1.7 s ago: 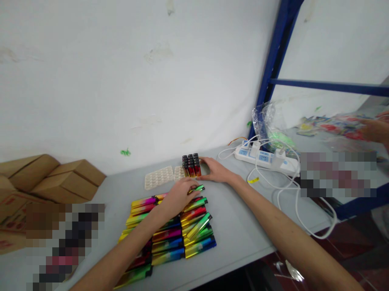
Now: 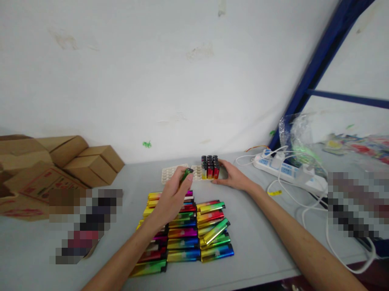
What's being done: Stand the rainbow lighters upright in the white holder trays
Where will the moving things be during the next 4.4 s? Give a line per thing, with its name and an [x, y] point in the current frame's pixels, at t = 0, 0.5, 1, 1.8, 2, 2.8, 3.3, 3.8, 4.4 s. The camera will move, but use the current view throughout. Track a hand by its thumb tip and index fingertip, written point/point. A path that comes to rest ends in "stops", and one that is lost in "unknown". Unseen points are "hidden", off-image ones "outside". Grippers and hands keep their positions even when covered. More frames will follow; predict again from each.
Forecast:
green and gold lighter: [186, 175] [197, 160] [198, 162] stops
green and gold lighter: [216, 231] [216, 231] [216, 231] [216, 231] [221, 225] [200, 178] [188, 190] [185, 188] [188, 173]
left hand: [192, 175]/[191, 181] [201, 159]/[199, 157] [202, 160]/[200, 158] [208, 182]/[206, 177] [227, 227]/[222, 220] [205, 181]/[203, 177] [197, 186]/[187, 201] [195, 182]/[188, 196] [195, 174]/[195, 172]

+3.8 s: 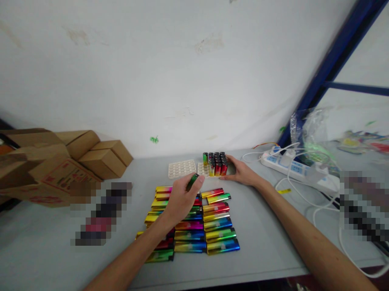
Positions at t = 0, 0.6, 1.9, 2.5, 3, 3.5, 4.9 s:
green and gold lighter: [192, 182] [194, 168] [201, 157] [205, 158] stops
red and gold lighter: [213, 192] [213, 192] [213, 192] [213, 192] [213, 192] [218, 189] [188, 181]
left hand: [202, 177]/[195, 190] [202, 169]/[202, 167] [205, 160]/[203, 158] [206, 162]/[203, 158] [209, 169]/[208, 166] [221, 192]/[221, 193] [193, 174]/[189, 188]

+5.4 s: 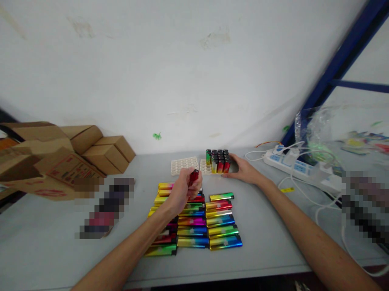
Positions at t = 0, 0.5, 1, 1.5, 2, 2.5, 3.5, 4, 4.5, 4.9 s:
red and gold lighter: [193, 178] [196, 174] [203, 155] [208, 157] [208, 159] stops
green and gold lighter: [221, 196] [221, 196] [221, 196] [221, 196] [221, 196] [224, 196] [191, 173] [187, 177] stops
left hand: [197, 168]/[193, 185] [198, 162]/[202, 178] [210, 155]/[204, 153] [212, 157]/[205, 157] [212, 161]/[207, 159] [226, 196]/[224, 190] [198, 169]/[193, 183] [196, 174]/[185, 187] stops

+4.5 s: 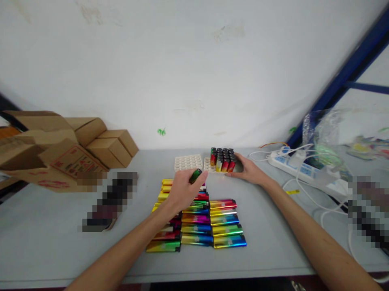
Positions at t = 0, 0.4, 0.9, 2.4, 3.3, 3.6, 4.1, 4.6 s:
green and gold lighter: [195, 175] [194, 175] [208, 156] [213, 161] stops
red and gold lighter: [222, 203] [222, 203] [222, 203] [222, 203] [225, 197] [222, 178] [179, 179] [122, 195]
left hand: [206, 171]/[192, 186] [203, 171]/[192, 185] [210, 158]/[208, 158] [225, 192]/[222, 188] [233, 199]/[234, 197] [227, 180]/[227, 176] [188, 176]/[181, 185] [129, 197]/[127, 190]

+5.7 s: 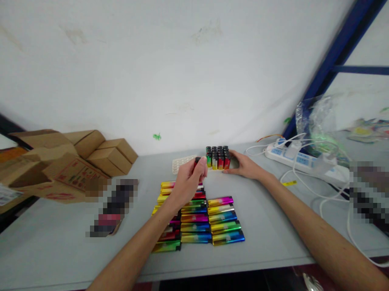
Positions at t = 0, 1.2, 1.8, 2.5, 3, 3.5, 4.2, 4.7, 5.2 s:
red and gold lighter: [197, 163] [197, 171] [199, 170] [202, 156] [207, 160] [209, 160] stops
magenta and gold lighter: [220, 201] [220, 201] [220, 201] [220, 201] [220, 201] [220, 201] [222, 197] [198, 168] [192, 176]
left hand: [205, 158]/[203, 176] [200, 159]/[199, 178] [199, 155]/[205, 173] [211, 159]/[206, 156] [214, 162]/[209, 158] [214, 165]/[206, 157] [227, 200]/[227, 196] [202, 162]/[204, 167] [195, 164]/[193, 183]

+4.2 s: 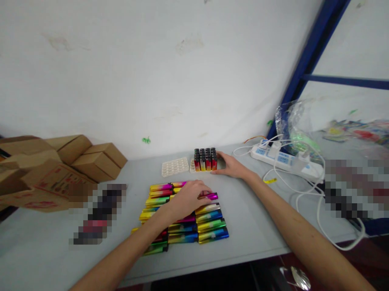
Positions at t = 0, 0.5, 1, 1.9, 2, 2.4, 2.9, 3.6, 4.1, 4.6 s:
magenta and gold lighter: [210, 197] [184, 170] [179, 178] [179, 177] [180, 177] [176, 164] [188, 152] [191, 154] [192, 155] [193, 158]
left hand: [214, 200]/[214, 196] [187, 164]/[190, 169] [182, 167]/[180, 186] [182, 167]/[180, 184] [183, 167]/[181, 184] [177, 156]/[186, 159] [191, 149]/[188, 149] [192, 152]/[191, 150] [193, 154]/[192, 151] [194, 158]/[192, 151]

